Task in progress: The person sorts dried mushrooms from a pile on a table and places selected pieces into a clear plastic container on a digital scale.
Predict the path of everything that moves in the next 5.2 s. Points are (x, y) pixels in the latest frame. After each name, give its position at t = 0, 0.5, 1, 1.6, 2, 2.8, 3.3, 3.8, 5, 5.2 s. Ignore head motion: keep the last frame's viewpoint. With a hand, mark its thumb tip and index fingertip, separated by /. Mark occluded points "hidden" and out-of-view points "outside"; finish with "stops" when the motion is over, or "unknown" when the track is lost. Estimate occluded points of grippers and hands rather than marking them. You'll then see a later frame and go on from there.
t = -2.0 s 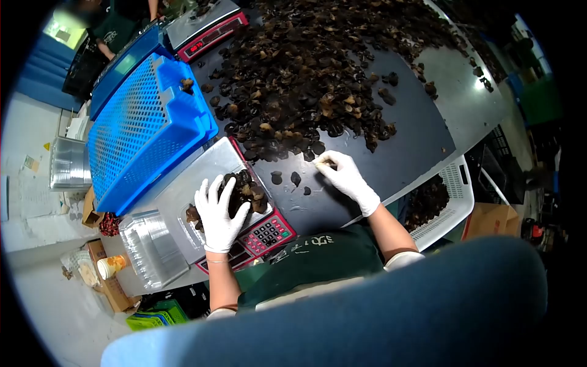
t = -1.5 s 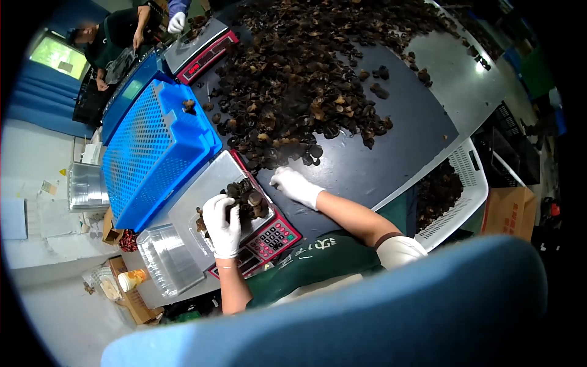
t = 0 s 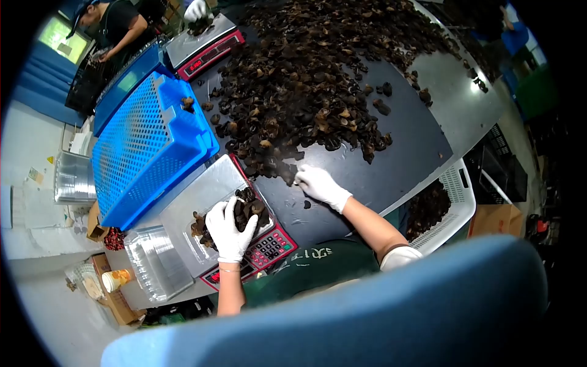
clear plastic container: (231, 218) (231, 218) (231, 218) (231, 218) (231, 218) (231, 218) (231, 218) (231, 218) (227, 220) (218, 210)
small clump of dark mushrooms: hidden (292, 202) (292, 202) (275, 184) (195, 245) hidden hidden hidden hidden hidden
left hand: (254, 218)/(235, 199) (240, 218)/(233, 210) (191, 238)/(181, 228) (176, 251)/(171, 241) (187, 248)/(181, 236) (174, 256)/(169, 248) (209, 248)/(181, 237) (179, 263)/(165, 255) (203, 258)/(197, 254) (195, 252)/(189, 247)
right hand: (300, 184)/(299, 179) (319, 168)/(321, 158) (310, 173)/(318, 168) (276, 193)/(275, 183) (207, 252)/(188, 233) (285, 167)/(277, 163) (288, 187)/(286, 184) (283, 196)/(286, 194) (270, 212)/(278, 210) (259, 202)/(266, 200)

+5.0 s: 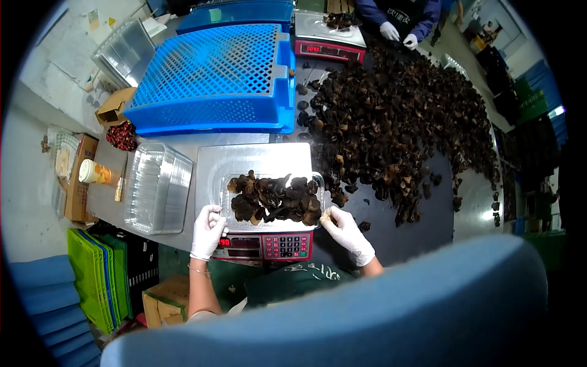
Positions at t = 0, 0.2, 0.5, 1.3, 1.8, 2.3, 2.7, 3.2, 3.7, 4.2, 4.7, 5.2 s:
clear plastic container: (272, 199) (272, 185) (263, 131) (219, 51) stops
clear plastic container: hidden hidden hidden hidden (165, 187) (190, 198) (282, 192) (287, 192) stops
left hand: (224, 219)/(220, 211) (222, 209)/(218, 199) (207, 156)/(202, 147) (165, 141)/(157, 125) (155, 193)/(154, 193) (214, 199)/(214, 195) (300, 235)/(303, 225) (340, 238)/(347, 230) (351, 204)/(355, 191) (366, 201)/(372, 185) (379, 201)/(386, 193) (364, 234)/(365, 230)
right hand: (322, 219)/(327, 221) (322, 205)/(326, 206) (315, 147)/(317, 151) (298, 102)/(293, 94) (418, 206)/(414, 200) (358, 208)/(359, 200) (378, 219)/(378, 215) (382, 260)/(389, 249) (371, 228)/(371, 223) (411, 204)/(413, 202) (396, 232)/(401, 228) (391, 224)/(400, 212)

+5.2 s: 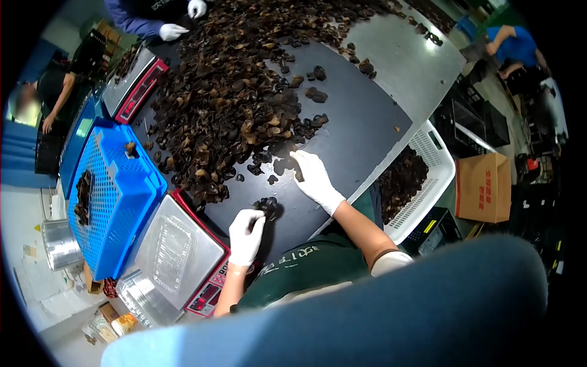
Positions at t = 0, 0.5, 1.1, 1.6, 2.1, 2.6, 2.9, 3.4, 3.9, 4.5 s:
small bunch of dark mushrooms: (266, 208) (169, 259) (179, 248) (179, 248) (179, 248) (179, 248) hidden hidden hidden hidden
left hand: (262, 219)/(259, 216) (169, 270)/(167, 268) (164, 258)/(164, 257) (177, 246)/(176, 240) (173, 257)/(171, 250) (161, 273)/(159, 266) (162, 263)/(152, 255) (270, 190)/(268, 167) (277, 226)/(261, 200) (274, 216)/(272, 209)
right hand: (297, 171)/(293, 153) (301, 162)/(304, 152) (411, 166)/(410, 169) (187, 235)/(187, 230) (177, 256)/(158, 230) (266, 150)/(262, 138) (277, 210)/(275, 208) (281, 189)/(278, 172) (317, 213)/(323, 178) (285, 180)/(275, 172)

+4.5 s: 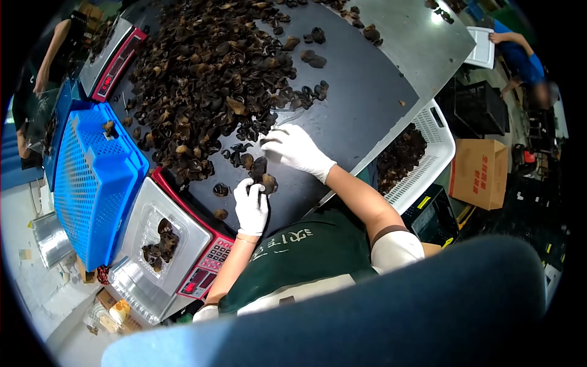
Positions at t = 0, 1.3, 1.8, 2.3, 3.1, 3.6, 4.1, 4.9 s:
handful of dark mushrooms: (271, 145) (248, 161) (253, 182) (260, 193) (139, 253) (149, 250) hidden hidden
bunch of brown mushrooms: (263, 179) (227, 233) (224, 232) (231, 226) hidden hidden hidden hidden
handful of dark mushroom pieces: hidden hidden hidden hidden hidden hidden (276, 174) (310, 153)
left hand: (264, 195)/(262, 188) (212, 215)/(223, 204) (216, 212)/(226, 200) (222, 209)/(233, 196) (137, 254)/(134, 246) (135, 272)/(127, 257) (258, 196)/(256, 182) (260, 167)/(275, 163)
right hand: (276, 155)/(265, 146) (248, 135)/(234, 152) (248, 151)/(231, 165) (248, 169)/(240, 178) (141, 256)/(130, 248) (232, 187)/(221, 173) (303, 153)/(296, 141) (318, 137)/(301, 137)

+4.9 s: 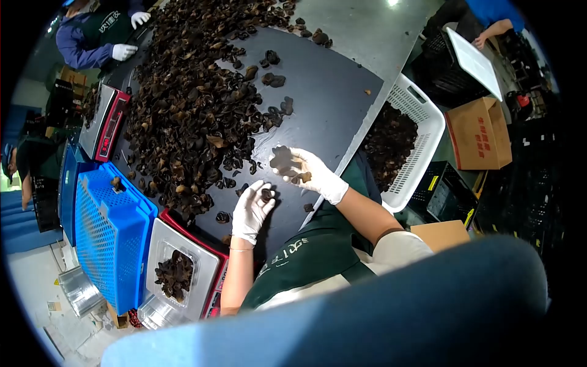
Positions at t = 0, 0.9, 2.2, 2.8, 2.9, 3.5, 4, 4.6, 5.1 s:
handful of dark mushroom pieces: (287, 164) (253, 228) (157, 297) hidden hidden hidden hidden hidden hidden
left hand: (247, 188)/(260, 182) (233, 219)/(249, 212) (154, 319)/(151, 307) (179, 284)/(162, 280) (175, 286)/(163, 284) (162, 292)/(155, 288) (157, 302)/(152, 296) (164, 322)/(159, 316) (177, 308)/(175, 304)
right hand: (290, 148)/(276, 152) (250, 146)/(242, 129) (158, 277)/(148, 269) (188, 286)/(163, 274) (175, 282)/(156, 272) (183, 211)/(178, 211) (178, 293)/(157, 291) (200, 227)/(194, 223) (184, 255)/(178, 245)

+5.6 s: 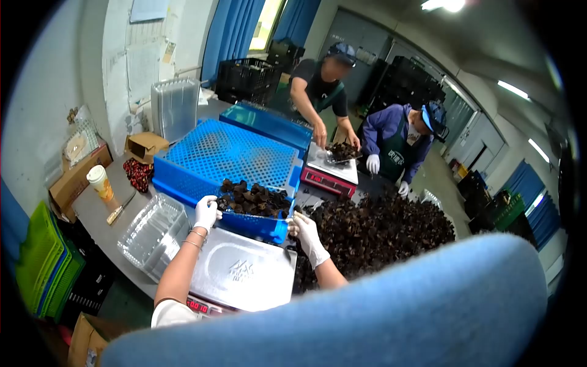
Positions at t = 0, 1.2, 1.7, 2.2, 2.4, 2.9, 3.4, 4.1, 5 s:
clear plastic container: (254, 202) (227, 148) stops
clear plastic container: hidden (162, 223) (239, 265) stops
brown mushroom piece: hidden hidden (360, 336) (353, 345) (333, 361) hidden hidden hidden hidden
left hand: (213, 201)/(216, 196) (165, 221)/(163, 224) (255, 290)/(258, 282) (329, 324)/(340, 312) (327, 324)/(337, 317) (325, 337)/(325, 342) (306, 351)/(308, 348) (313, 340)/(321, 338) (308, 347)/(317, 346)
right hand: (293, 216)/(291, 212) (354, 309)/(350, 305) (361, 342)/(367, 337) (351, 344)/(351, 341) (328, 361)/(333, 355) (373, 366)/(379, 362) (319, 306)/(330, 294) (349, 316)/(350, 313) (334, 311)/(336, 307)

